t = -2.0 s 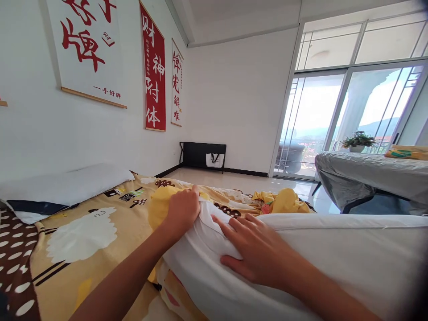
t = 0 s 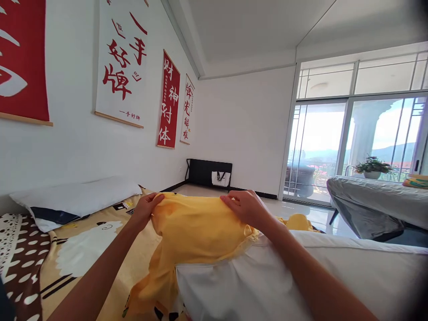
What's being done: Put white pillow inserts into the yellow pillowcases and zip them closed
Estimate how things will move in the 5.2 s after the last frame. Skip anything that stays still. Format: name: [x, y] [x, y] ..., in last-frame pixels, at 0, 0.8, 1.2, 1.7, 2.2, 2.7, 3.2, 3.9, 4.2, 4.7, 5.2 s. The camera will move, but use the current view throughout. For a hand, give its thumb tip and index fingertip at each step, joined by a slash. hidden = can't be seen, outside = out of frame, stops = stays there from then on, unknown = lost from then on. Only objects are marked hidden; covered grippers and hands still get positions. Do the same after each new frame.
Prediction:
white pillow insert: [278, 285] [296, 285] [285, 280] [277, 280] [276, 276] [274, 281] stops
yellow pillowcase: [187, 236] [191, 232] [191, 235] [187, 234] [186, 229] [185, 238] [189, 225] [197, 234] [191, 235] [187, 232] [177, 232]
left hand: [167, 196]/[167, 198] [182, 177]/[178, 183] [184, 202]/[187, 196] [180, 217]/[179, 221] [196, 260]/[194, 269] [199, 277]/[197, 289] [178, 233]/[178, 238] [170, 208]/[172, 204] [188, 208]/[189, 205] [184, 199]/[178, 202] [174, 179]/[169, 186]
right hand: [222, 196]/[233, 211] [253, 207]/[265, 226] [238, 229]/[234, 220] [235, 227]/[227, 220] [230, 215]/[223, 214] [191, 210]/[188, 209] [218, 192]/[219, 201] [231, 186]/[236, 197] [225, 190]/[229, 200] [219, 201]/[224, 210] [192, 208]/[195, 203]

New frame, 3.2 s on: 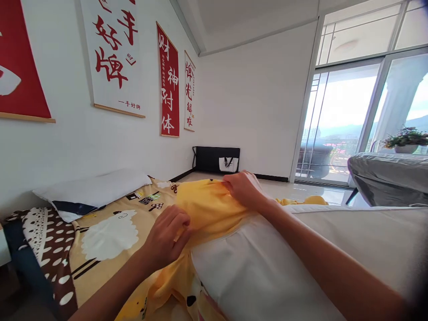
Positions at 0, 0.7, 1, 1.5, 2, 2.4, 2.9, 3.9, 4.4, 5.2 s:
yellow pillowcase: [197, 214] [206, 223] [200, 224] [196, 221] [185, 221] [186, 216] [182, 221] [191, 218] [182, 220] [184, 225]
left hand: [186, 224]/[186, 229] [175, 198]/[178, 193] [195, 197]/[196, 193] [191, 187]/[184, 191] [177, 167]/[173, 174] [165, 183]/[165, 188] [158, 194]/[159, 194] [187, 204]/[185, 201] [181, 204]/[183, 200] [177, 205]/[181, 202]
right hand: [227, 178]/[229, 187] [242, 171]/[248, 182] [235, 176]/[239, 186] [229, 188]/[234, 196] [200, 197]/[202, 191] [210, 194]/[203, 191] [214, 228]/[209, 230] [202, 186]/[207, 195] [194, 198]/[197, 201] [204, 236]/[206, 246]

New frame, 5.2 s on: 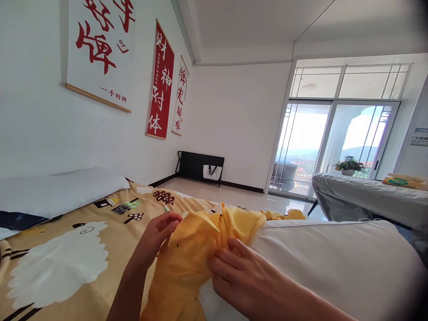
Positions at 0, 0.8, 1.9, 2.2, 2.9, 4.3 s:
yellow pillowcase: [191, 254] [190, 247] [187, 235] [188, 238] [183, 251] [194, 235]
left hand: [178, 225]/[182, 219] [171, 235]/[172, 237] unknown
right hand: [224, 274]/[224, 287] [211, 205]/[213, 215] [188, 265]/[194, 279] [187, 281]/[190, 288] [179, 219]/[193, 220] [189, 192]/[198, 195]

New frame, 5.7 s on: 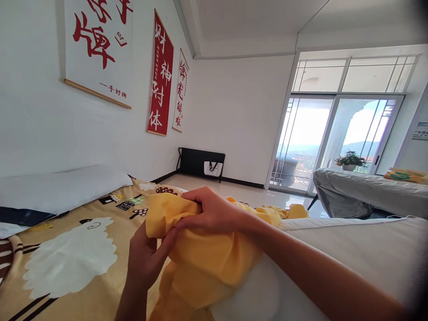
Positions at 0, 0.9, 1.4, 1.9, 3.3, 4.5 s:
yellow pillowcase: [204, 257] [209, 265] [210, 278] [216, 260] [211, 249] [218, 247]
left hand: [177, 224]/[172, 222] [172, 223]/[168, 229] [160, 226]/[155, 219] [184, 227]/[179, 226] [181, 242]/[178, 254] [205, 185]/[196, 191]
right hand: [174, 229]/[181, 221] [181, 218]/[196, 226] [182, 224]/[186, 231] [178, 208]/[186, 211] [184, 214]/[186, 206] [228, 187]/[235, 198]

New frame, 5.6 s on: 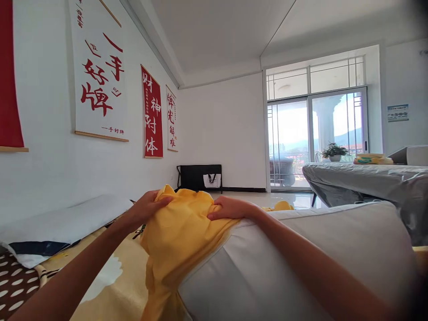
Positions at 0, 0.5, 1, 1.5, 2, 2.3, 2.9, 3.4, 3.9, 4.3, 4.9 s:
white pillow insert: [281, 272] [285, 262] [285, 262] [285, 262] [285, 262] [288, 269] [252, 260] [256, 256] [263, 259] [263, 263] [265, 259]
yellow pillowcase: [177, 236] [177, 228] [170, 235] [177, 233] [185, 210] [173, 207] [173, 222] [183, 206] [164, 220] [168, 218] [175, 224]
left hand: [176, 198]/[172, 205] [164, 193]/[160, 198] unknown
right hand: [207, 218]/[212, 218] [232, 203]/[240, 209] [201, 210]/[197, 209] [221, 195]/[219, 201] [237, 188]/[239, 197] [247, 229]/[239, 222] [235, 232]/[232, 225] [225, 228]/[222, 214] [227, 253]/[219, 221] [223, 254]/[217, 226] [218, 237]/[221, 234]

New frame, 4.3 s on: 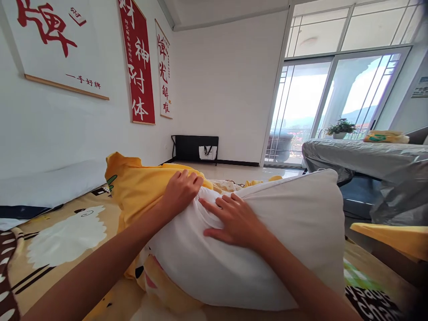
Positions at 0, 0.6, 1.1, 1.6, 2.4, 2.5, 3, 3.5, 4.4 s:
white pillow insert: [251, 250] [252, 239] [253, 237] [243, 229] [242, 217] [238, 213] [240, 215] [245, 231] [241, 240]
yellow pillowcase: [140, 192] [153, 198] [156, 195] [157, 215] [163, 215] [162, 213] [162, 215] [166, 218] [159, 224]
left hand: [192, 183]/[194, 185] [208, 199]/[213, 198] [191, 203]/[190, 206] [188, 203]/[191, 200] [202, 242]/[197, 244] [201, 230]/[197, 236] [207, 229]/[205, 236] [217, 251]/[214, 256] [198, 216]/[197, 205]
right hand: [205, 234]/[201, 202] [203, 212]/[207, 208] [204, 205]/[206, 195] [208, 227]/[207, 211] [236, 234]/[222, 215] [237, 226]/[231, 210] [244, 234]/[225, 218] [221, 244]/[212, 242] [271, 222]/[274, 222]

